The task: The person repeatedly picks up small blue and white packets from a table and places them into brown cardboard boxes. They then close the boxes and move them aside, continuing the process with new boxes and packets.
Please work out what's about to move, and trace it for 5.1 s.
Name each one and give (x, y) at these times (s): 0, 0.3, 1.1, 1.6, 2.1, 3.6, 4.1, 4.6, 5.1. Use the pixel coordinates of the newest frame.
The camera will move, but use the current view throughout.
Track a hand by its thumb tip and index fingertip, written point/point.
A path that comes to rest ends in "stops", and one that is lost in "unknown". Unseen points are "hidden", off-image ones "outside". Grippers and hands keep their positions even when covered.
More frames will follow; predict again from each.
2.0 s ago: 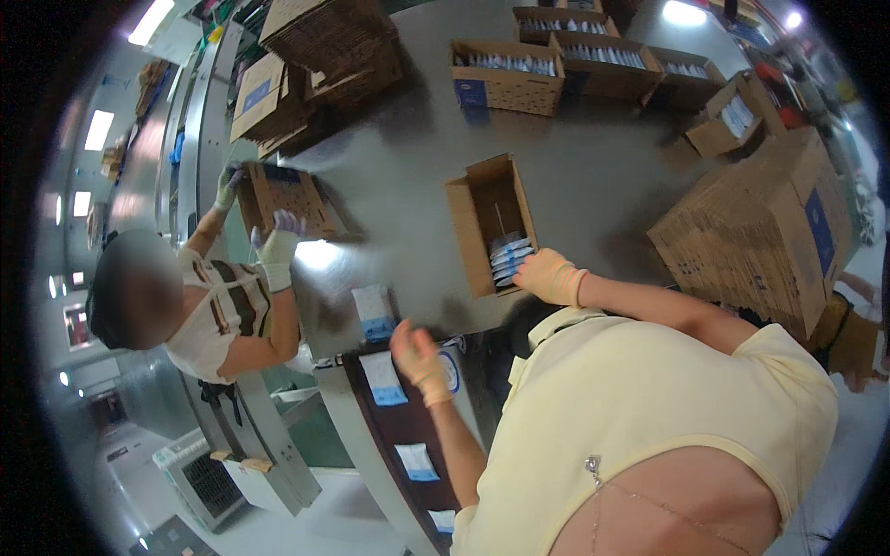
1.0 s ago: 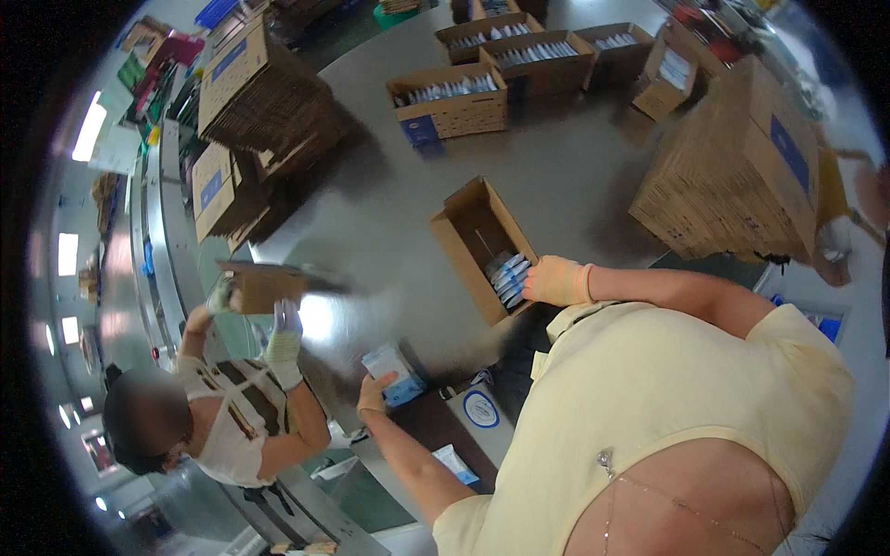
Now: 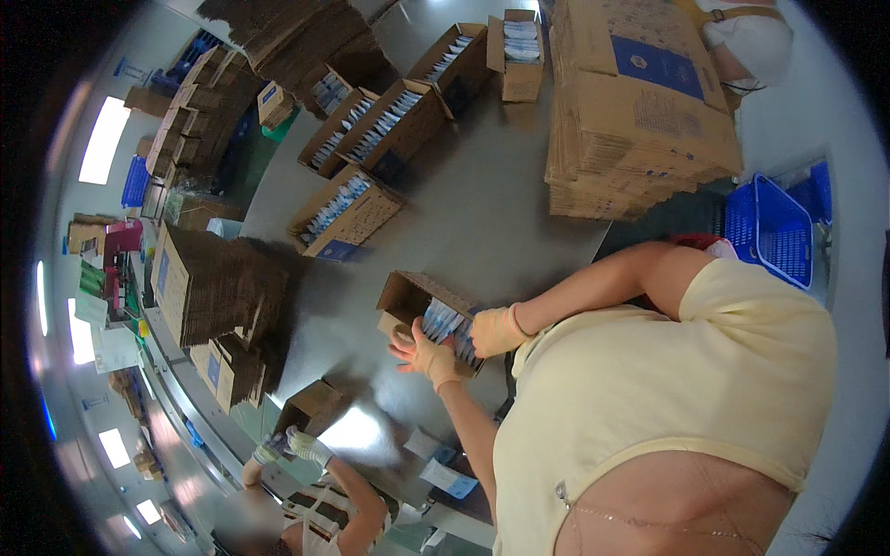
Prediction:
open brown cardboard box: (428, 320) (428, 320) (428, 320) (428, 320) (426, 326) (514, 37) stops
cardboard box filled with packets: (345, 215) (345, 215) (345, 215) (345, 215) (345, 215) (345, 215) (338, 191) (423, 85) (434, 69)
cardboard box filled with packets: (394, 129) (394, 129) (394, 129) (394, 129) (394, 129) (394, 129) (394, 129) (466, 44) (484, 29)
cardboard box filled with packets: (339, 132) (339, 132) (339, 132) (339, 132) (339, 132) (339, 132) (339, 132) (430, 32) (450, 8)
cardboard box filled with packets: (453, 67) (453, 67) (453, 67) (453, 67) (453, 67) (453, 67) (453, 67) outside outside
left hand: (450, 341)/(413, 321) (439, 307)/(426, 304) (540, 519)/(527, 523) (424, 465)/(424, 466) (446, 355)/(426, 354) (320, 278)/(309, 285) (309, 197)/(323, 190) (385, 82)/(380, 92) (451, 60)/(453, 57)
right hand: (501, 344)/(490, 345) (496, 342)/(488, 344) (502, 324)/(493, 327) (503, 326)/(494, 327) (502, 337)/(493, 337) (479, 202)/(480, 183) (543, 265)/(555, 252) (540, 261)/(552, 253) (520, 274)/(522, 268)

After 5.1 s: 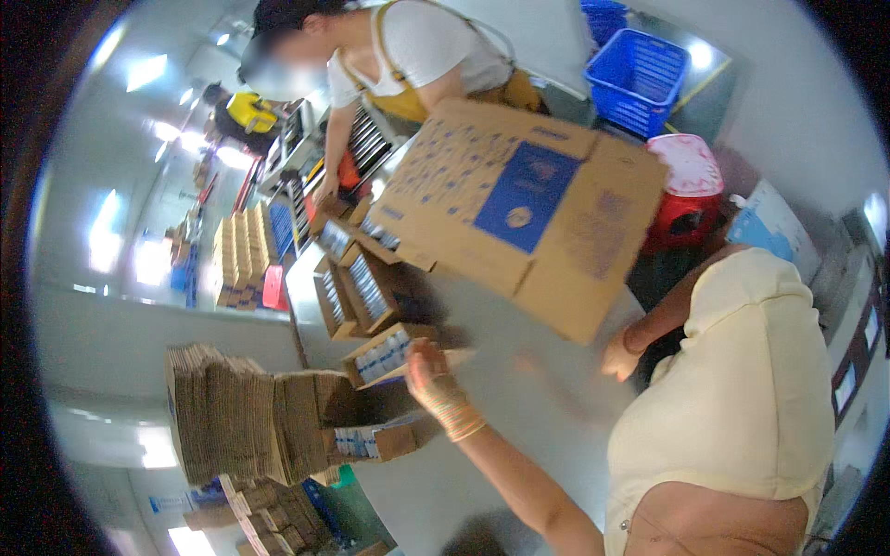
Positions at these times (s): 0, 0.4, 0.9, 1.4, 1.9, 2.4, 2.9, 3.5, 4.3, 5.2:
brown cardboard box with blue label: (521, 206) (523, 210) (494, 245) (548, 506) (636, 475) (598, 509) (626, 473) (629, 480) stops
left hand: (401, 362)/(393, 348) (484, 256)/(449, 270) (455, 323)/(412, 340) (592, 507)/(587, 488) (648, 492)/(650, 492) (628, 498)/(626, 503) (631, 494)/(631, 493) (634, 489)/(635, 498) (693, 466)/(684, 478) (721, 439)/(714, 451)
right hand: (619, 381)/(614, 375) (576, 184)/(585, 144) (600, 237)/(584, 156) (646, 504)/(602, 500) (654, 437)/(645, 449) (630, 429)/(604, 455) (670, 423)/(667, 425) (669, 426)/(666, 426) (662, 421)/(658, 426) (664, 428)/(660, 428)

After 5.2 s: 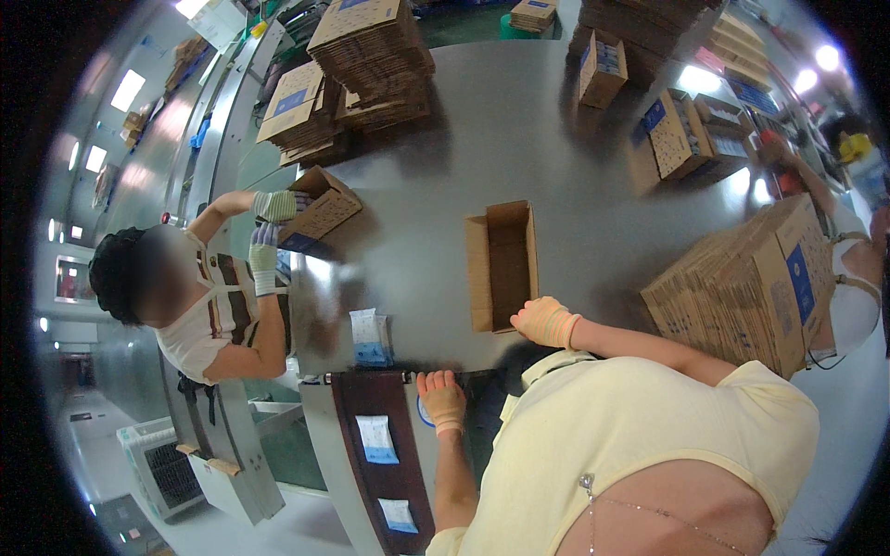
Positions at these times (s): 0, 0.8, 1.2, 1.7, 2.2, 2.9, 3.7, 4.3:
bunch of blue and white packets: hidden hidden hidden (357, 365) (357, 365) (357, 365) (355, 340) hidden
left hand: (454, 384)/(450, 373) (455, 382)/(451, 373) (454, 382)/(450, 373) (458, 382)/(451, 372) (457, 379)/(452, 371) (383, 469)/(373, 462) (347, 354)/(345, 358) (453, 299)/(449, 287)

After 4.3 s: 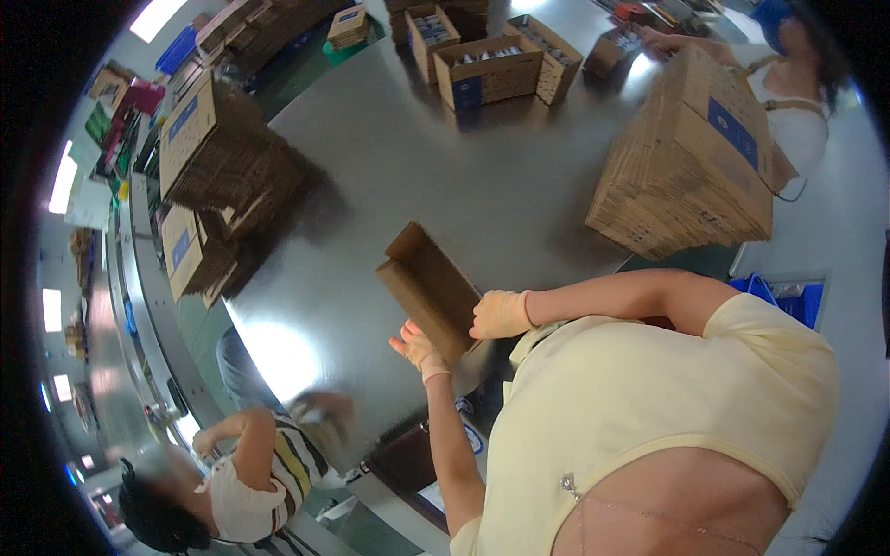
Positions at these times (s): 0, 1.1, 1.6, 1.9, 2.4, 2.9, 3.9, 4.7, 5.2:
bunch of blue and white packets: hidden (446, 294) (455, 319) (458, 314) (465, 305) stops
bunch of blue and white packets: hidden (377, 410) (377, 410) (377, 410) (377, 410) (377, 397) (430, 273) (444, 252) (452, 268)
left hand: (423, 327)/(414, 319) (452, 305)/(421, 289) (443, 278)/(441, 279) (460, 290)/(454, 283) (451, 498)/(439, 504) (381, 388)/(372, 387) (434, 298)/(407, 274) (422, 248)/(424, 242) (434, 252)/(432, 253)

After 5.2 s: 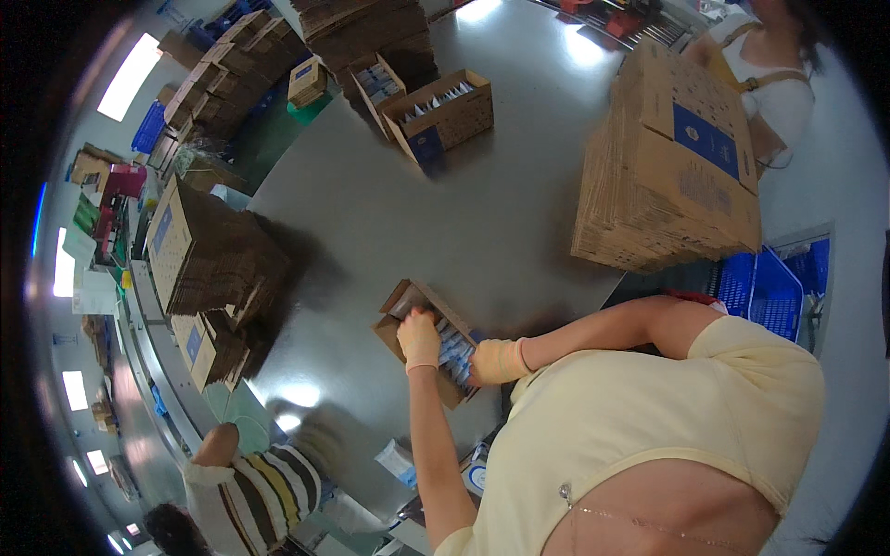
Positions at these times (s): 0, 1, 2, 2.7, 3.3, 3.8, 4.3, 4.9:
brown cardboard box with blue label: (430, 341) (430, 341) (430, 341) (441, 364) (517, 122) (572, 45) (572, 45) hidden
brown cardboard box with blue label: (699, 142) (699, 142) (699, 142) (699, 142) (699, 142) (709, 157) (492, 203) (437, 367)
bunch of blue and white packets: (442, 335) (433, 354) (433, 354) (433, 354) hidden hidden hidden hidden
bunch of blue and white packets: (399, 463) (399, 463) (379, 364) (416, 347) (416, 347) hidden hidden hidden
left hand: (423, 318)/(422, 318) (389, 420)/(370, 416) (397, 366)/(375, 355) (447, 395)/(407, 393) (494, 143)/(475, 128) (658, 138)/(624, 98) (419, 281)/(443, 257) (413, 392)/(403, 391)
right hand: (486, 379)/(482, 376) (500, 365)/(493, 364) (436, 351)/(420, 341) (469, 383)/(456, 377) (671, 306)/(669, 305) (722, 214)/(746, 206) (510, 338)/(486, 211) (505, 368)/(476, 363)

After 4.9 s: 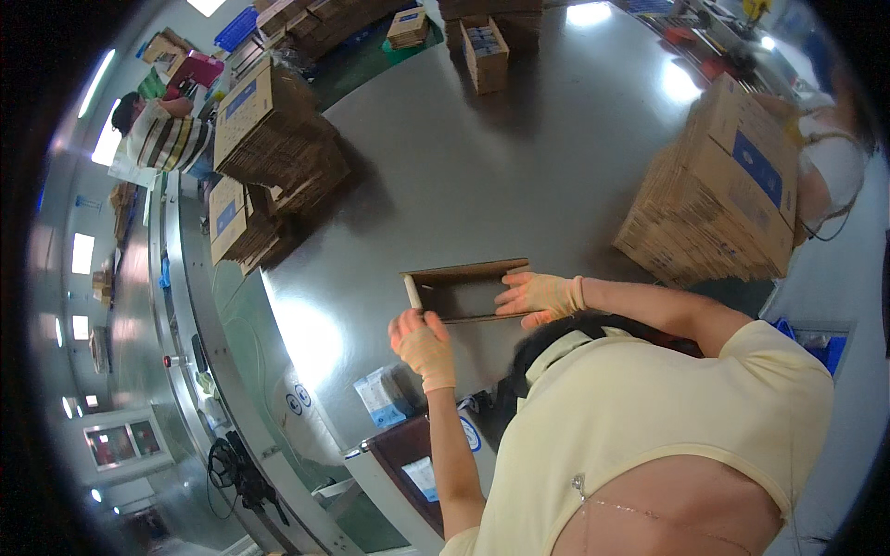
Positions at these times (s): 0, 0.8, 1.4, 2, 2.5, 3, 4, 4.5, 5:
brown cardboard box with blue label: (466, 292) (498, 276) (465, 299) (472, 283) stops
bunch of blue and white packets: (385, 396) (385, 396) (385, 396) (385, 396) (425, 343) (430, 300) (480, 300) (497, 310) (497, 310)
left hand: (431, 315)/(420, 312) (458, 289)/(474, 285) (448, 310)/(445, 311) (373, 401)/(346, 398) (438, 358)/(415, 342) (440, 308)/(420, 294) (465, 254)/(454, 240) (472, 312)/(458, 286) (387, 399)/(380, 391)
right hand: (524, 325)/(498, 311) (554, 314)/(542, 307) (527, 334)/(528, 334) (540, 324)/(538, 323) (539, 321)/(535, 321) (535, 321)/(525, 320) (509, 333)/(508, 330) (527, 329)/(525, 327) (532, 327)/(531, 325)

